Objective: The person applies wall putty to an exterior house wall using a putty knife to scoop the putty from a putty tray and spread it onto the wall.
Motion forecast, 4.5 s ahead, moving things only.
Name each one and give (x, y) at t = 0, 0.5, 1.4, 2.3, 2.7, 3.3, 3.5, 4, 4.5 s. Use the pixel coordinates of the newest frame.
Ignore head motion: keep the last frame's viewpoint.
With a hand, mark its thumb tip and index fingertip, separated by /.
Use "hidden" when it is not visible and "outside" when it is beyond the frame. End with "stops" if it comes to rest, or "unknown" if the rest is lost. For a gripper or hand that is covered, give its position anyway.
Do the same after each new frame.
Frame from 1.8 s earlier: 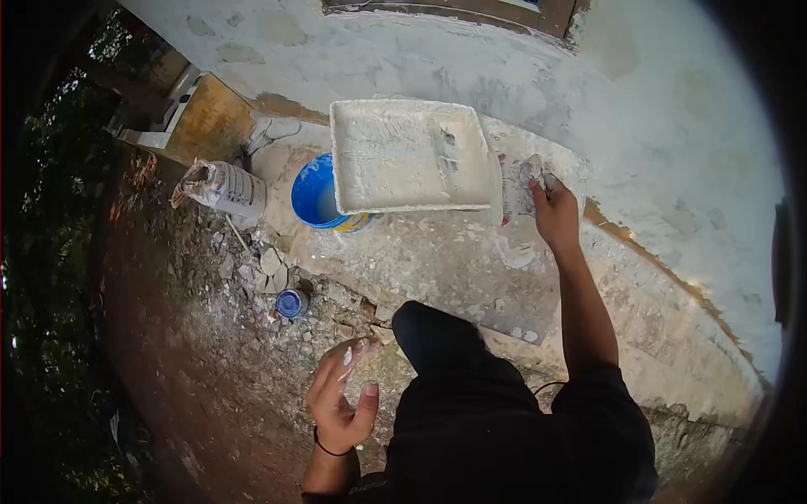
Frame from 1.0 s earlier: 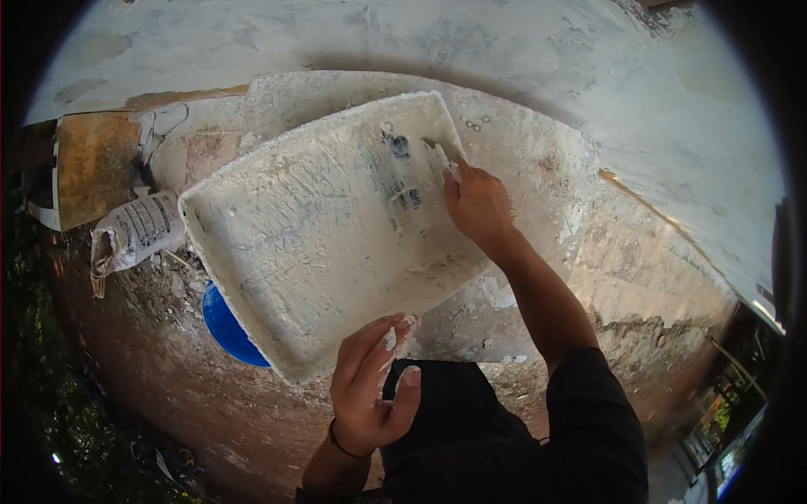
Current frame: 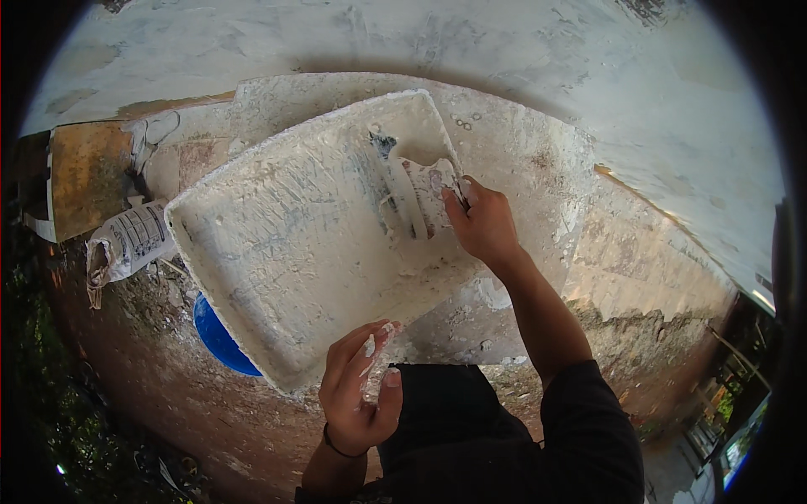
red putty knife: (431, 192) (445, 209) (436, 218) (420, 202) (417, 201) (410, 193) (414, 195) (424, 203) (415, 246)
left hand: (389, 368)/(381, 330) (394, 368)/(388, 324) (403, 355)/(396, 317) (396, 394)/(388, 375) (362, 429)/(355, 406) (386, 433)/(381, 410) (402, 434)/(395, 402) (402, 445)/(385, 407) (392, 465)/(380, 443)
right hand: (445, 195)/(454, 193) (458, 215)/(468, 215) (452, 223)/(461, 217) (427, 226)/(429, 218) (411, 228)/(413, 225) (400, 221)/(401, 217) (393, 223)/(396, 216) (389, 229)/(391, 222) (421, 286)/(420, 271)

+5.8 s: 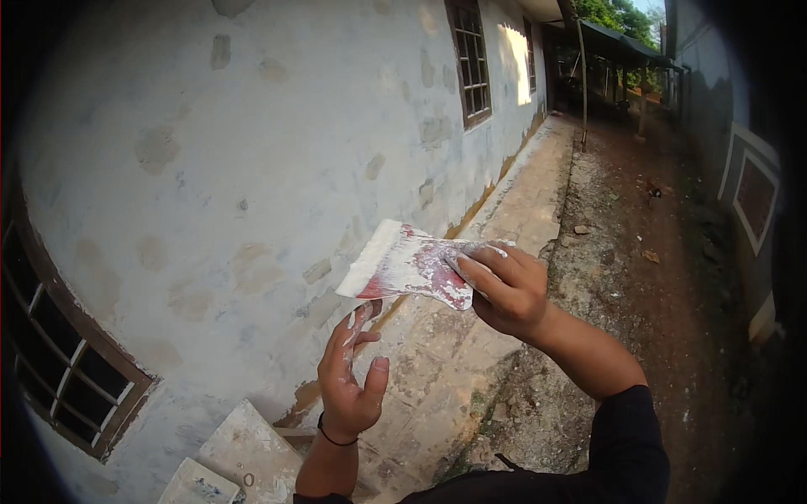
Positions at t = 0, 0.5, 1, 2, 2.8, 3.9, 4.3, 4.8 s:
red putty knife: (414, 266) (474, 136) (489, 90) (531, 90) (532, 83) (496, 98) stops
left hand: (380, 356)/(356, 307) (440, 185)/(438, 159) (448, 107)/(451, 92) (508, 103)/(510, 96) (515, 91)/(511, 89) (511, 97)/(507, 95) (504, 96)/(499, 93) (500, 92)/(495, 88)
right hand: (463, 279)/(456, 258) (503, 147)/(499, 131) (508, 96)/(505, 85) (538, 92)/(540, 88) (536, 83)/(536, 80) (499, 97)/(498, 98) stops

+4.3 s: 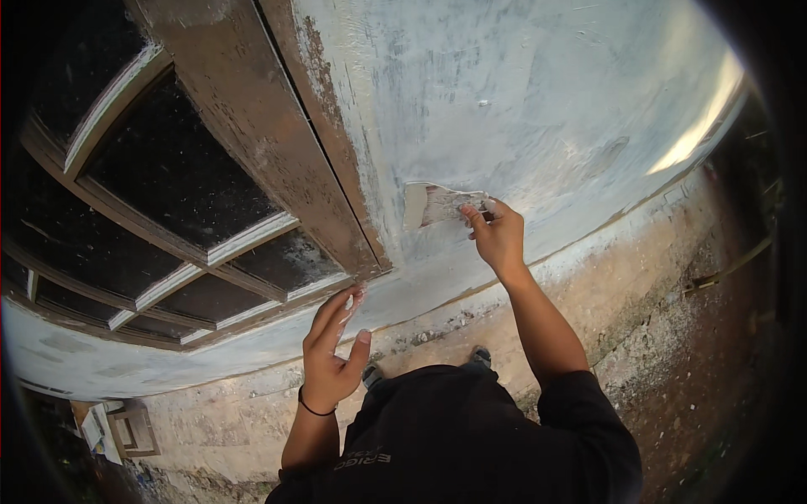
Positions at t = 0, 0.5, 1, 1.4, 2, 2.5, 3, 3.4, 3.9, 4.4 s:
red putty knife: (444, 205) (439, 202) (460, 195) (479, 206) (437, 202) (437, 202) (449, 201) (477, 202) (470, 235) (439, 206)
left hand: (364, 332)/(356, 297) (386, 277)/(377, 231) (397, 273)/(392, 233) (394, 280)/(393, 244) (375, 287)/(370, 252) (380, 285)/(376, 250) unknown
right hand: (463, 208)/(466, 209) (463, 200)/(468, 203) (479, 198)/(489, 208) (504, 213)/(508, 218) (460, 202)/(465, 204) (457, 206)/(470, 218) (468, 209)/(479, 220) (497, 211)/(504, 221) (492, 248)/(499, 258) (460, 209)/(465, 215)

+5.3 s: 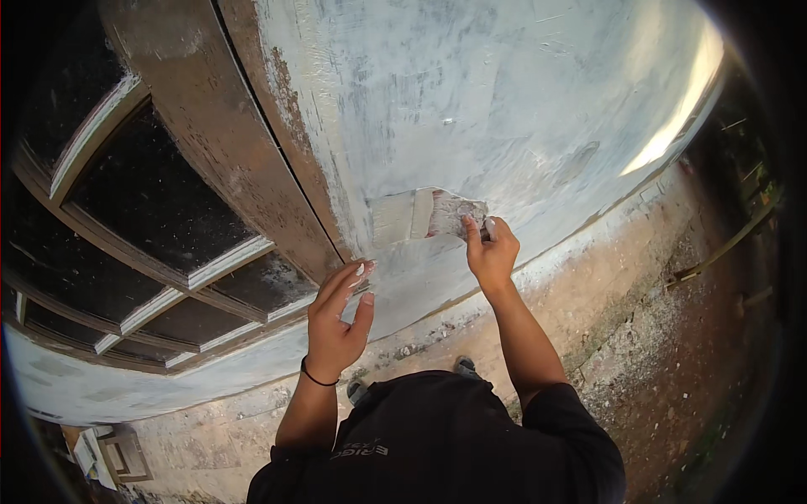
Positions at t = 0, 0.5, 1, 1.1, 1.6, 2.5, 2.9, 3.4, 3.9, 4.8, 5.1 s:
red putty knife: (448, 214) (445, 246) (417, 219) (422, 212) (457, 226) (435, 216) (479, 236) (411, 261) (418, 251) (402, 258) (404, 259)
left hand: (366, 296)/(366, 268) (347, 301)/(349, 273) (342, 287)/(348, 256) (347, 283)/(351, 253) (358, 277)/(360, 249) (349, 285)/(350, 259) unknown
right hand: (465, 218)/(474, 229) (467, 255)/(468, 260) (440, 219)/(446, 225) (445, 210)/(453, 217) (479, 236)/(477, 235) (455, 215)/(460, 223) (495, 246)/(493, 245) (425, 266)/(430, 268) (434, 251)/(440, 256) (418, 258)/(425, 259) (414, 257)/(428, 260)

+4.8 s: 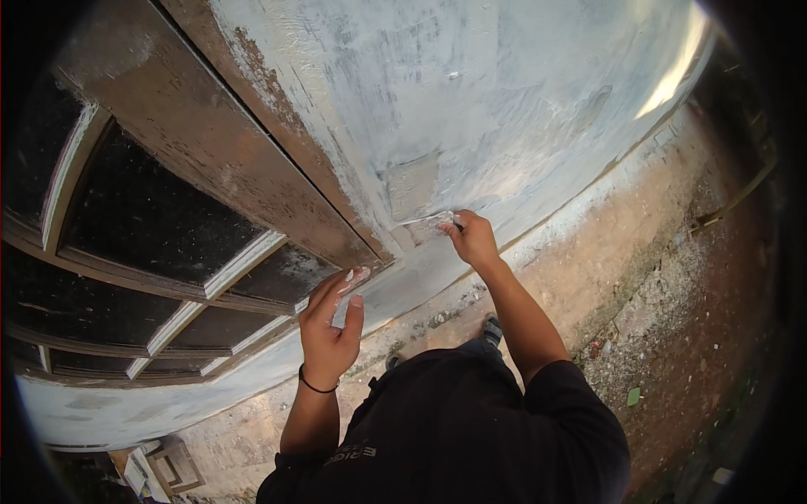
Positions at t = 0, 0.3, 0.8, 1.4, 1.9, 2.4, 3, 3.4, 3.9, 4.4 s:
red putty knife: (425, 227) (427, 227) (462, 253) (465, 267) (569, 175) outside hidden hidden hidden hidden
left hand: (358, 297)/(358, 274) (364, 292)/(365, 268) (380, 285)/(383, 263) (355, 301)/(356, 281) (419, 244)/(428, 218) unknown
right hand: (441, 225)/(449, 224) (438, 224)/(452, 225) (478, 244)/(483, 249) (478, 270)/(476, 281) (593, 178)/(592, 193) unknown

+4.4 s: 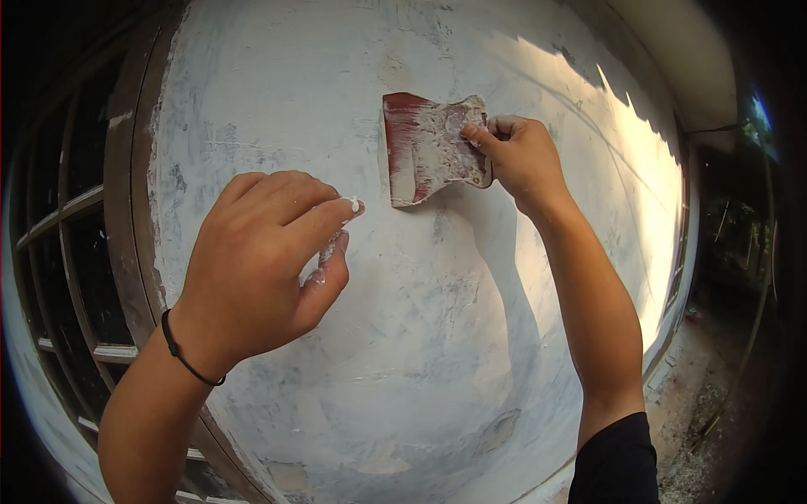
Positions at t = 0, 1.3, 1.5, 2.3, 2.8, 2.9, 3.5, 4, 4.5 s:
red putty knife: (432, 147) (425, 158) (484, 168) (426, 233) (440, 167) (439, 205) (441, 137) (413, 239) (491, 161)
left hand: (317, 244)/(339, 217) (225, 231)/(266, 191) (262, 230)/(299, 199) (277, 218)/(302, 195) (283, 231)/(303, 211) (292, 232)/(310, 212) (309, 235)/(333, 216) (304, 233)/(322, 214) (301, 238)/(321, 220)
right hand: (468, 131)/(478, 150) (465, 136)/(474, 157) (516, 153)/(523, 169) (456, 268)/(457, 256) (471, 205)/(467, 196) (442, 255)/(441, 246) (467, 180)/(465, 175) (444, 270)/(448, 267) (516, 156)/(526, 178)

